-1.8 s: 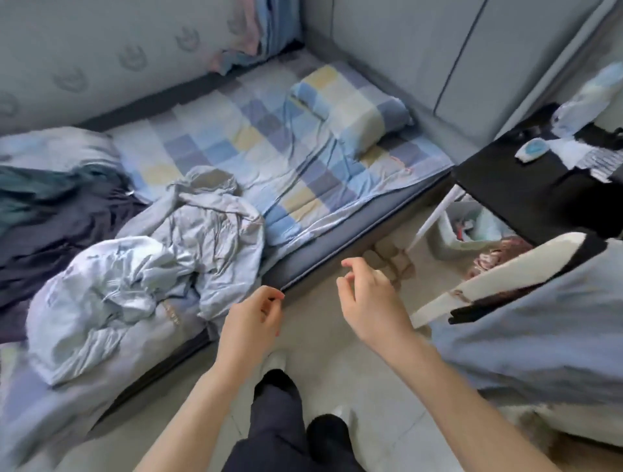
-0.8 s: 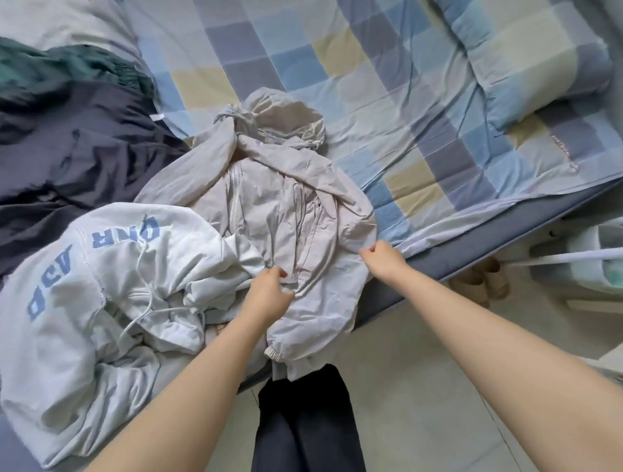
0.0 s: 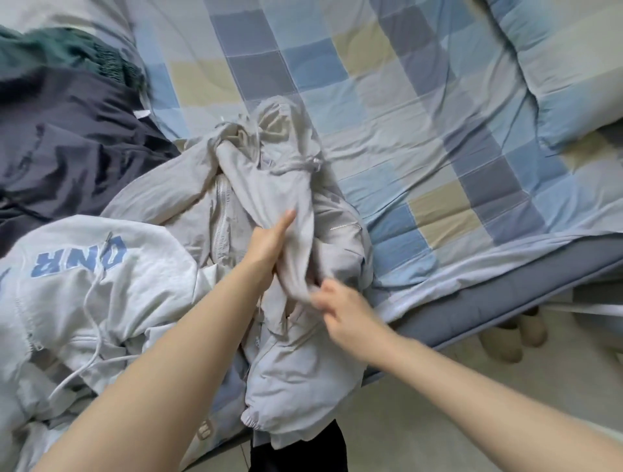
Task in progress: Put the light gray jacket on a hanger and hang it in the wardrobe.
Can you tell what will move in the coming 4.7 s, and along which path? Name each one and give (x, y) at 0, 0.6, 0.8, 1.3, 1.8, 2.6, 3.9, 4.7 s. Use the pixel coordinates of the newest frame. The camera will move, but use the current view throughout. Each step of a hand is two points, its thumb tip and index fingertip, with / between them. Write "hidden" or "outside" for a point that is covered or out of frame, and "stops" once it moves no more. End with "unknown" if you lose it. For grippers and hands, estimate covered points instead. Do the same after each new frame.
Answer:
light gray hooded jacket: (277, 243) (273, 273) (268, 340) hidden hidden hidden hidden hidden
left hand: (293, 211)/(277, 223) (305, 339)/(295, 351) outside unknown
right hand: (326, 312)/(312, 319) (362, 231)/(302, 262) (377, 228)/(340, 223) unknown

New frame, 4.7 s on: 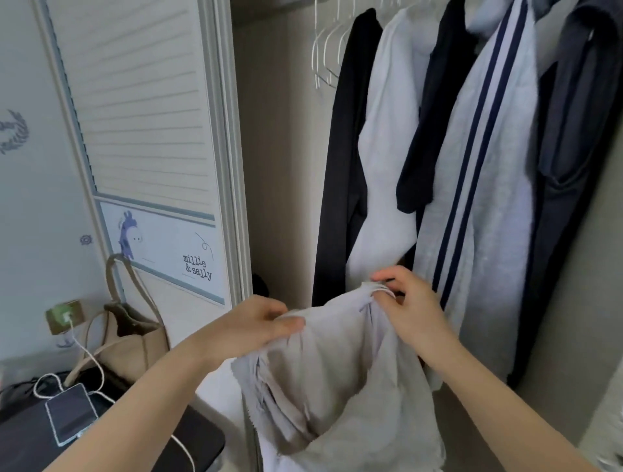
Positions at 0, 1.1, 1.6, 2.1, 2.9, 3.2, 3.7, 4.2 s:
light gray hooded jacket: (336, 389) (269, 204) (288, 193) (285, 181) (294, 226) (296, 260) (288, 320) (300, 300)
white wire hanger: hidden (330, 23) (330, 23) (347, 37) (341, 62) (366, 130) (389, 212) (335, 230)
left hand: (306, 320)/(282, 336) (268, 119)/(262, 130) (289, 134)/(280, 142) (284, 125)/(275, 134) (294, 154)/(290, 165) (293, 183)/(291, 189) (278, 218)/(275, 225) (299, 191)/(308, 202)
right hand: (373, 290)/(367, 279) (297, 97)/(303, 102) (353, 44)/(361, 15) (375, 56)/(374, 52) (387, 61)/(374, 74) (400, 140)/(388, 153) (438, 215)/(419, 230) (383, 251)/(362, 261)

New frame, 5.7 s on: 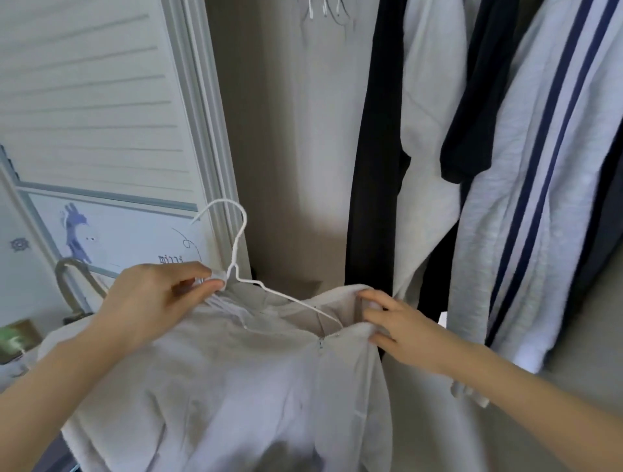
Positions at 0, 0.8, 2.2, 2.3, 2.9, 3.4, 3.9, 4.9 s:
light gray hooded jacket: (243, 389) (240, 371) (298, 297) (324, 283) (393, 179) (343, 149) (317, 128) (375, 85)
white wire hanger: (238, 292) (216, 257) (253, 157) (272, 139) outside outside outside outside
left hand: (218, 282)/(208, 289) (185, 252)/(174, 269) (185, 195)/(190, 198) (209, 181)/(216, 188) (292, 80)/(298, 67) outside (318, 104)/(327, 40) (350, 85)/(368, 34)
right hand: (364, 336)/(369, 339) (330, 311)/(316, 308) (370, 155)/(365, 171) (385, 112)/(379, 131) outside outside outside outside

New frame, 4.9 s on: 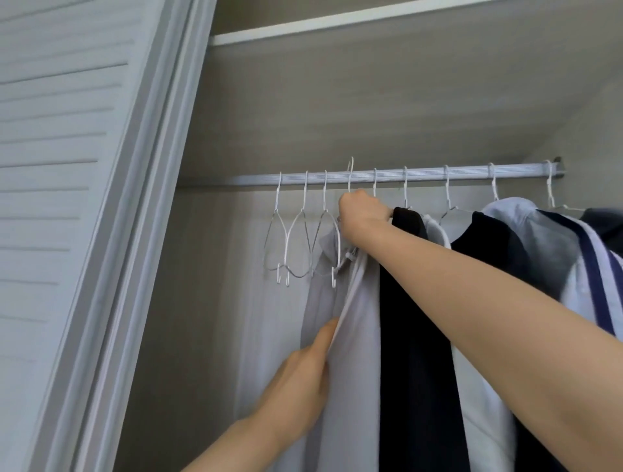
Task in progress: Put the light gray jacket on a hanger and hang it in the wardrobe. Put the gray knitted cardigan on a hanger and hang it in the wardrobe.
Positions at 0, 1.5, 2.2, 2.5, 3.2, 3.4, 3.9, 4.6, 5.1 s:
light gray hooded jacket: (349, 360) (324, 410) stops

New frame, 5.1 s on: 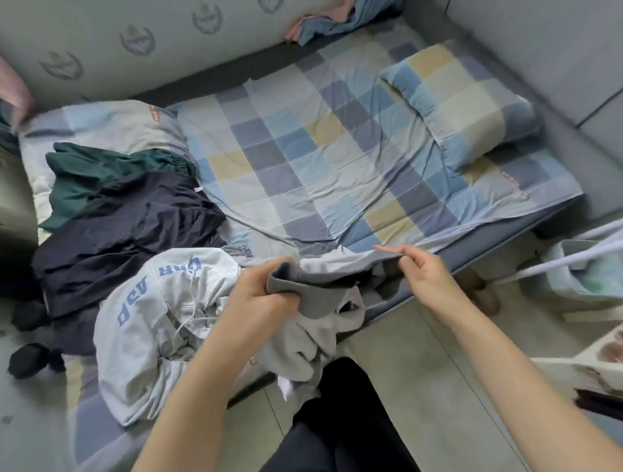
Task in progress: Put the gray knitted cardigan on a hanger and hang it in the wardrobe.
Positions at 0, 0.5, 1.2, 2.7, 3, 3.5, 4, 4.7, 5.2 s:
gray knitted cardigan: (316, 316) (452, 433) outside hidden hidden hidden hidden hidden hidden
left hand: (290, 308)/(293, 300) (494, 358)/(422, 315) outside unknown
right hand: (398, 259)/(379, 254) outside unknown

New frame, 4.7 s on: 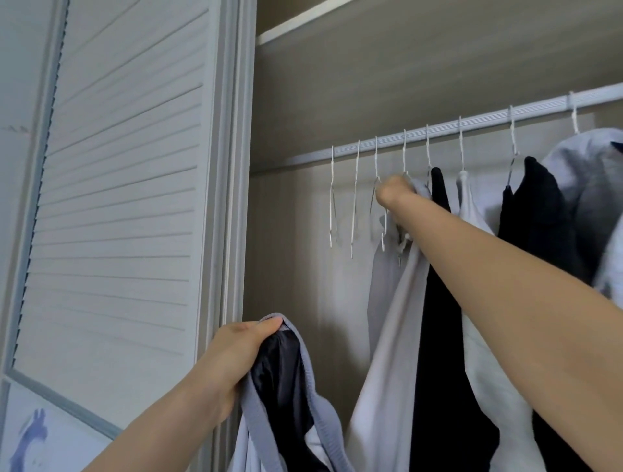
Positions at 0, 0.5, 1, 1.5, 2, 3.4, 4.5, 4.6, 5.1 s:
gray knitted cardigan: (287, 409) outside outside outside outside hidden hidden hidden hidden
white wire hanger: (380, 209) (384, 225) outside outside outside outside outside hidden outside
left hand: (285, 321)/(291, 337) (285, 355)/(285, 371) (274, 464)/outside outside outside outside unknown
right hand: (383, 194)/(382, 200) (369, 210)/(367, 211) (445, 458)/(428, 439) outside outside unknown

